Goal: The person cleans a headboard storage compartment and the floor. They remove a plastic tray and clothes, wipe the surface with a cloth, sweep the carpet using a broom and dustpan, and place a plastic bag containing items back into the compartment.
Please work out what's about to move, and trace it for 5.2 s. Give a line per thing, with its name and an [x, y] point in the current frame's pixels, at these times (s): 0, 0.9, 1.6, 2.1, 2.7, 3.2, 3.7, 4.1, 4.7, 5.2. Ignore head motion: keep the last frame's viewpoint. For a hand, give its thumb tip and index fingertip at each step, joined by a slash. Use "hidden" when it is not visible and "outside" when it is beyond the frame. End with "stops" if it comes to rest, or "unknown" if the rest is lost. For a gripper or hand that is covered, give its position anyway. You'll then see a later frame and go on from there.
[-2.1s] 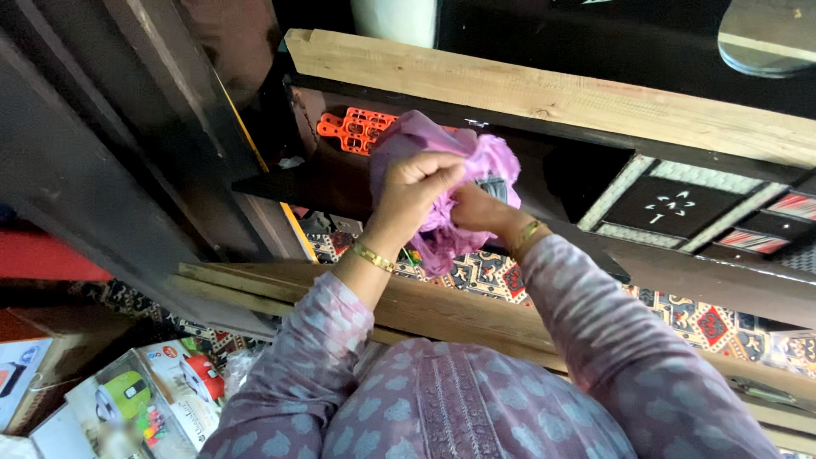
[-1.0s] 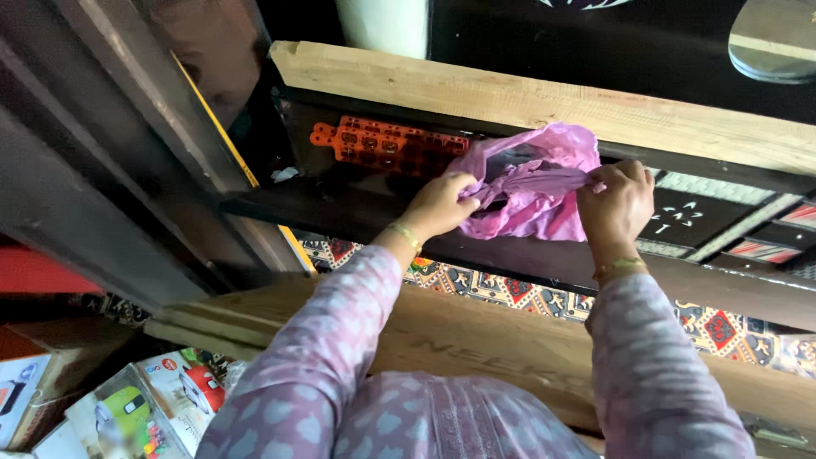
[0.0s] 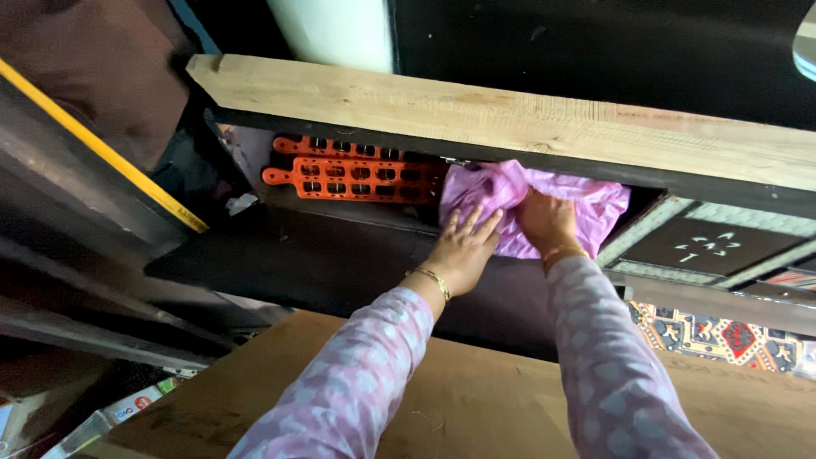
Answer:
pink plastic bag: [533, 208] [542, 212] [557, 200] hidden hidden hidden hidden hidden hidden hidden
black compartment door: [376, 274] [376, 274] [447, 234] [470, 212] [481, 207] [463, 208] [450, 215] [459, 153] [459, 153] hidden
stack of plywood boards: [478, 402] [478, 402] [478, 402] [478, 402] [478, 402] [478, 402] [556, 342] [571, 273] [559, 248] [552, 244]
left hand: [472, 254]/[495, 228] [465, 193]/[473, 161] [463, 204]/[461, 186] [456, 190]/[479, 150] [457, 194]/[464, 156] [457, 209]/[460, 163] [509, 196]/[496, 187] [514, 237]/[499, 195] [505, 172]/[507, 129] [504, 163]/[502, 115]
right hand: [519, 199]/[524, 176] [469, 321]/[483, 254] [535, 250]/[534, 235] [552, 193]/[555, 168] [566, 179]/[564, 163] [553, 271]/[555, 232] [558, 352]/[574, 310] [571, 251]/[612, 221] [593, 187]/[618, 136] [602, 170]/[615, 123]

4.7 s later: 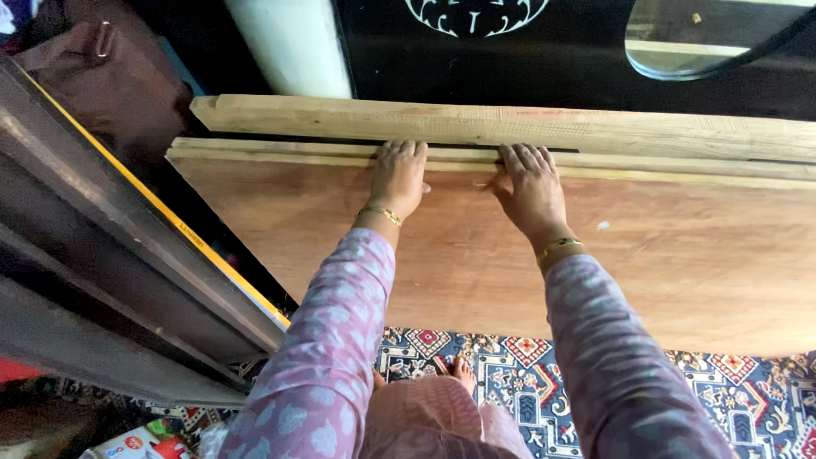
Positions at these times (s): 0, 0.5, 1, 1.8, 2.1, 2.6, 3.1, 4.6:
stack of plywood boards: [491, 242] [487, 239] [498, 235] [544, 247] stops
left hand: [426, 180]/[422, 144] [426, 173]/[418, 133] [427, 180]/[418, 132] [483, 220]/[480, 189] [564, 267]/[567, 242] outside outside outside
right hand: [495, 185]/[506, 143] [501, 171]/[503, 133] [506, 184]/[511, 134] [542, 280]/[556, 252] [611, 362]/[626, 341] outside outside outside

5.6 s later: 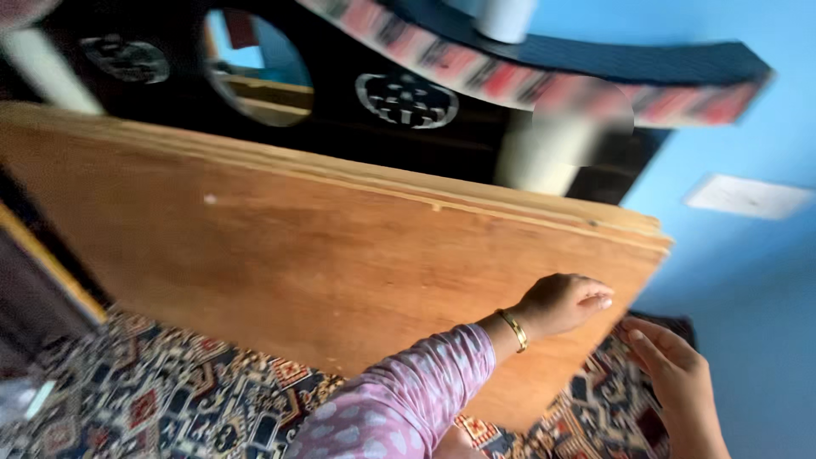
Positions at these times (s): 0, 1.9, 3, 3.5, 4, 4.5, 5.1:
grass broom with black handle: hidden hidden [416, 241] [479, 255] [269, 230] [64, 233] [92, 137]
left hand: [608, 300]/[609, 292] [78, 267]/[15, 237] [406, 313]/[401, 292] [361, 334]/[362, 320] [203, 272]/[205, 263] [7, 285]/[16, 278] outside

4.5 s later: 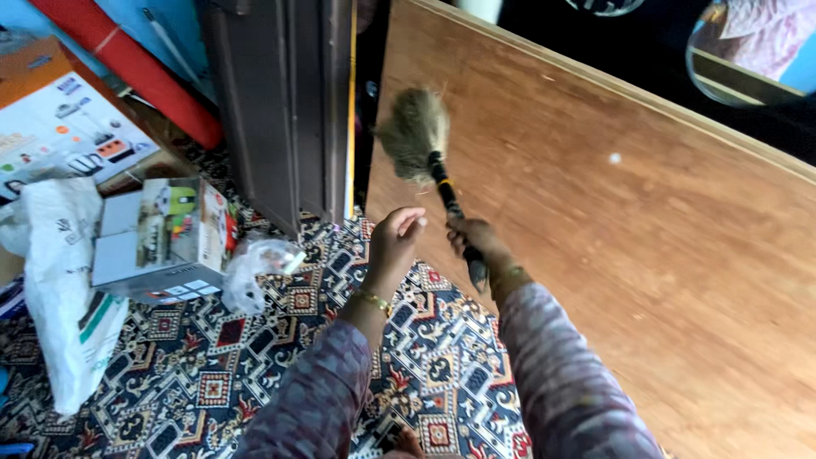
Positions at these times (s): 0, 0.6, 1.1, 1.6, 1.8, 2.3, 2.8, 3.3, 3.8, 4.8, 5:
grass broom with black handle: [436, 168] [459, 61] [396, 98] [345, 112] [346, 125] [397, 180] [386, 204] [406, 217] [465, 217] outside outside
left hand: [426, 218]/[424, 209] [360, 148]/[359, 145] [326, 103]/[330, 101] [318, 104]/[325, 105] [315, 107]/[323, 107] [326, 134]/[335, 135] [346, 152]/[355, 154] [360, 183]/[369, 184] [471, 237]/[480, 243] outside outside
right hand: [450, 220]/[453, 229] [422, 162]/[441, 164] [390, 199]/[395, 204] [332, 183]/[331, 191] [321, 203]/[319, 212] [385, 228]/[383, 234] [372, 266]/[371, 273] [388, 266]/[393, 273] [422, 350]/[440, 355] outside outside

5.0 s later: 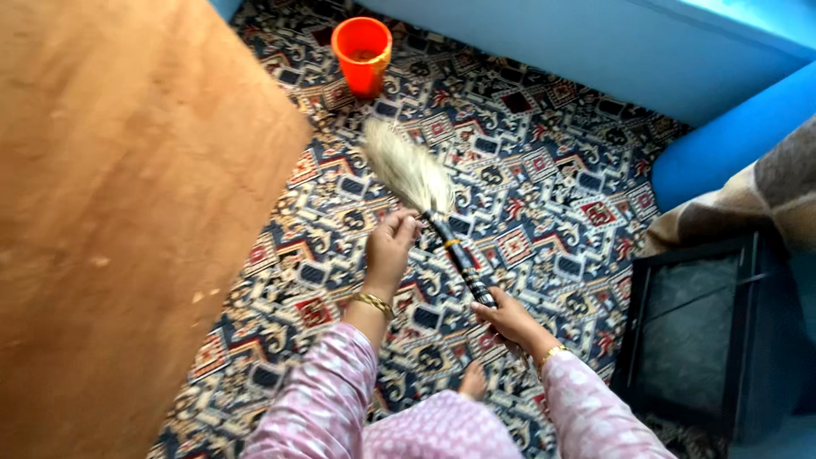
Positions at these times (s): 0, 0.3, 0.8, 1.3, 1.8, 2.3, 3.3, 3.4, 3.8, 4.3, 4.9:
grass broom with black handle: [431, 210] [532, 184] [441, 224] [354, 269] [322, 299] [276, 445] outside outside outside stops
left hand: [411, 218]/[418, 214] [485, 213]/[489, 209] [436, 246]/[437, 244] [406, 261]/[406, 255] [297, 392]/[297, 382] outside outside outside outside outside outside/[138, 449]
right hand: [475, 304]/[479, 300] [556, 253]/[561, 261] [472, 258]/[478, 259] [447, 297]/[447, 287] [363, 327]/[374, 325] outside outside outside outside outside outside/[192, 443]

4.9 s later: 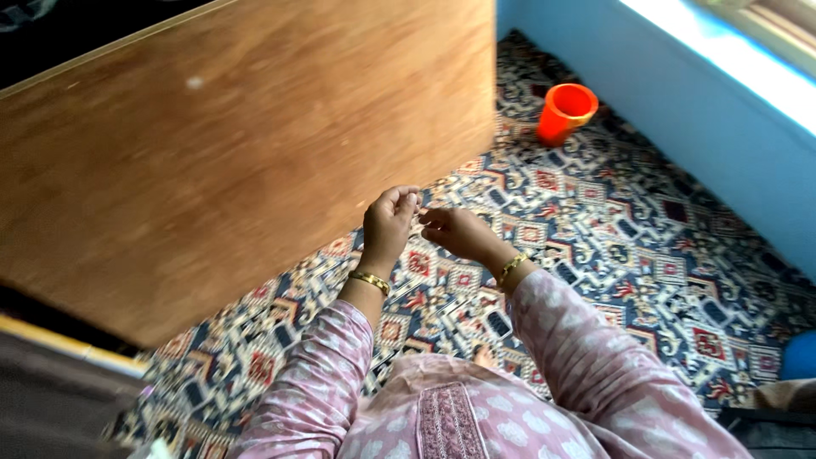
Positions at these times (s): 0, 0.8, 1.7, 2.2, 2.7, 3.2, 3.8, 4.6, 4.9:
orange plastic bucket: [566, 112] [566, 112] [544, 146] [546, 167] [536, 176] [502, 153] [362, 189] outside outside
orange cloth: [580, 121] [580, 121] [551, 166] [555, 186] [563, 192] [542, 146] [370, 215] outside outside
left hand: [412, 197]/[416, 194] [603, 84]/[605, 85] [566, 137]/[566, 140] [557, 151]/[551, 154] [547, 127]/[536, 132] [541, 131]/[528, 128] [405, 218]/[393, 227] outside outside
right hand: [423, 233]/[421, 220] [615, 132]/[609, 133] [581, 131]/[582, 146] [579, 156]/[574, 159] [602, 142]/[596, 147] [603, 85]/[611, 94] [441, 139]/[426, 128] outside outside

